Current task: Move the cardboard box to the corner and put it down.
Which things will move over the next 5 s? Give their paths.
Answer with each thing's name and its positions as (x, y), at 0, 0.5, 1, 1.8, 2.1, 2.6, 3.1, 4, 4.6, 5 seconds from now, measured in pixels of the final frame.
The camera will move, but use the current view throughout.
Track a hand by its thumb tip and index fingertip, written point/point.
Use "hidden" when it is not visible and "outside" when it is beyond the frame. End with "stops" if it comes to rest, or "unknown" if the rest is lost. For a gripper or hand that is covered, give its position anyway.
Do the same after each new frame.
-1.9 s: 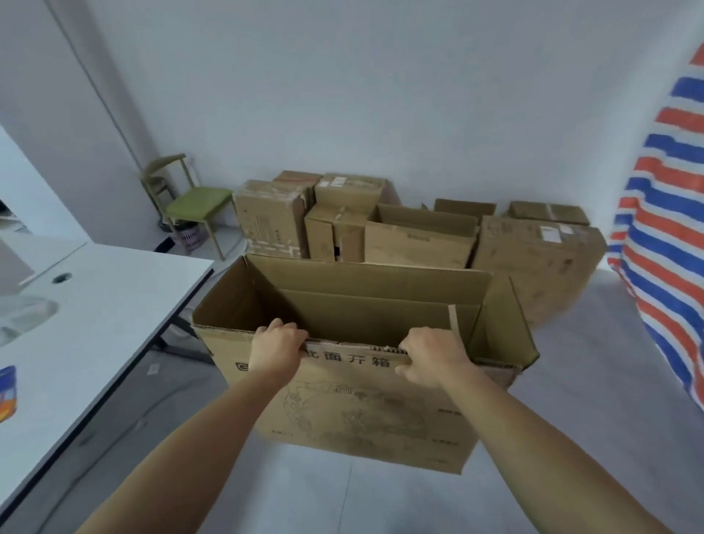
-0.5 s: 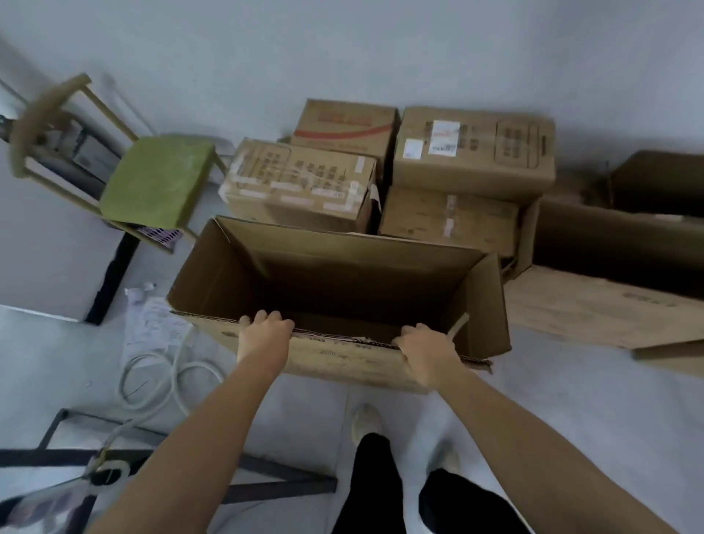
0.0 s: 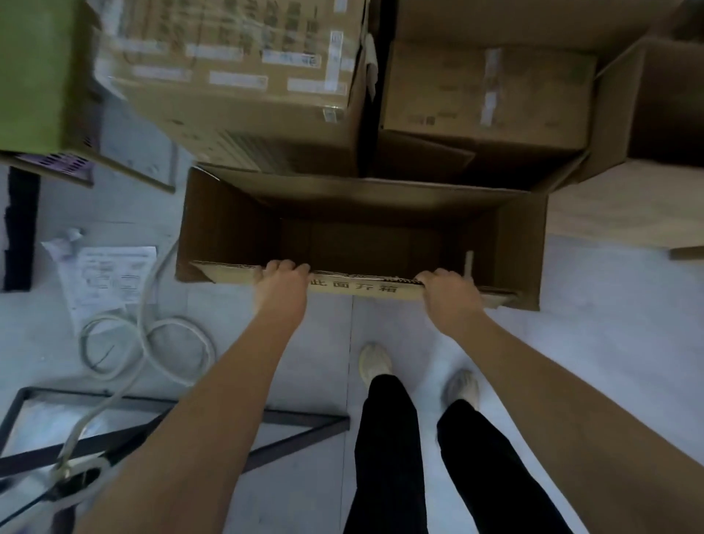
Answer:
large open cardboard box with tape strip: (361, 237) (387, 251) stops
left hand: (303, 278)/(303, 265) (419, 172)/(392, 212) unknown
right hand: (439, 297)/(420, 276) (558, 213)/(549, 204) unknown

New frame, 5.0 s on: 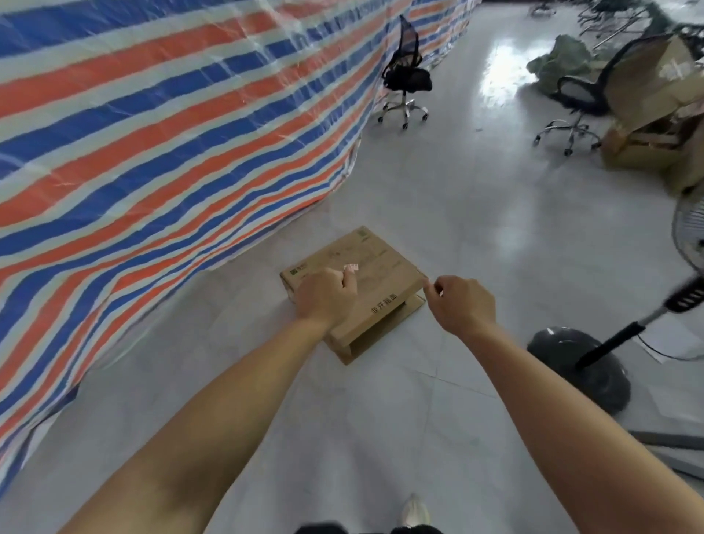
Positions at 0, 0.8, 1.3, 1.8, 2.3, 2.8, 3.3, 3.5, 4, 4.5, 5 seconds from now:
open cardboard box with white sticker: (357, 292) (357, 292) (358, 296) (370, 266) (331, 271) (159, 335) outside hidden hidden hidden hidden
left hand: (351, 265)/(347, 301) (349, 277)/(348, 280) (357, 345)/(345, 320) (340, 276)/(338, 268) (308, 260)/(301, 262) (152, 427)/(147, 440) unknown
right hand: (430, 276)/(440, 302) (377, 276)/(385, 282) (375, 311)/(385, 323) (378, 260)/(381, 266) (378, 250)/(370, 239) (252, 300)/(224, 271) outside unknown

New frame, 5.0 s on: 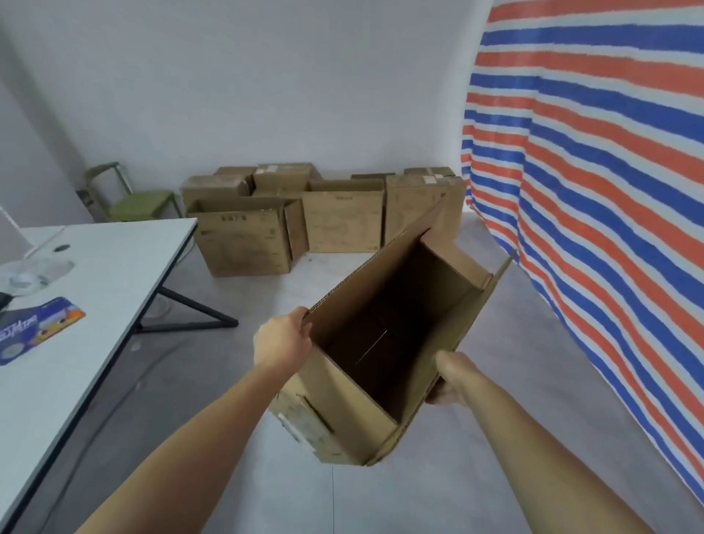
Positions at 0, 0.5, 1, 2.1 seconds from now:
open cardboard box with white sticker: (380, 341) (312, 234) (319, 192) (321, 195)
left hand: (303, 322)/(300, 324) (270, 211)/(270, 214) (280, 177)/(280, 179) (278, 202)/(275, 199)
right hand: (434, 361)/(432, 367) (348, 243)/(347, 245) (337, 201)/(335, 201) (309, 205)/(314, 207)

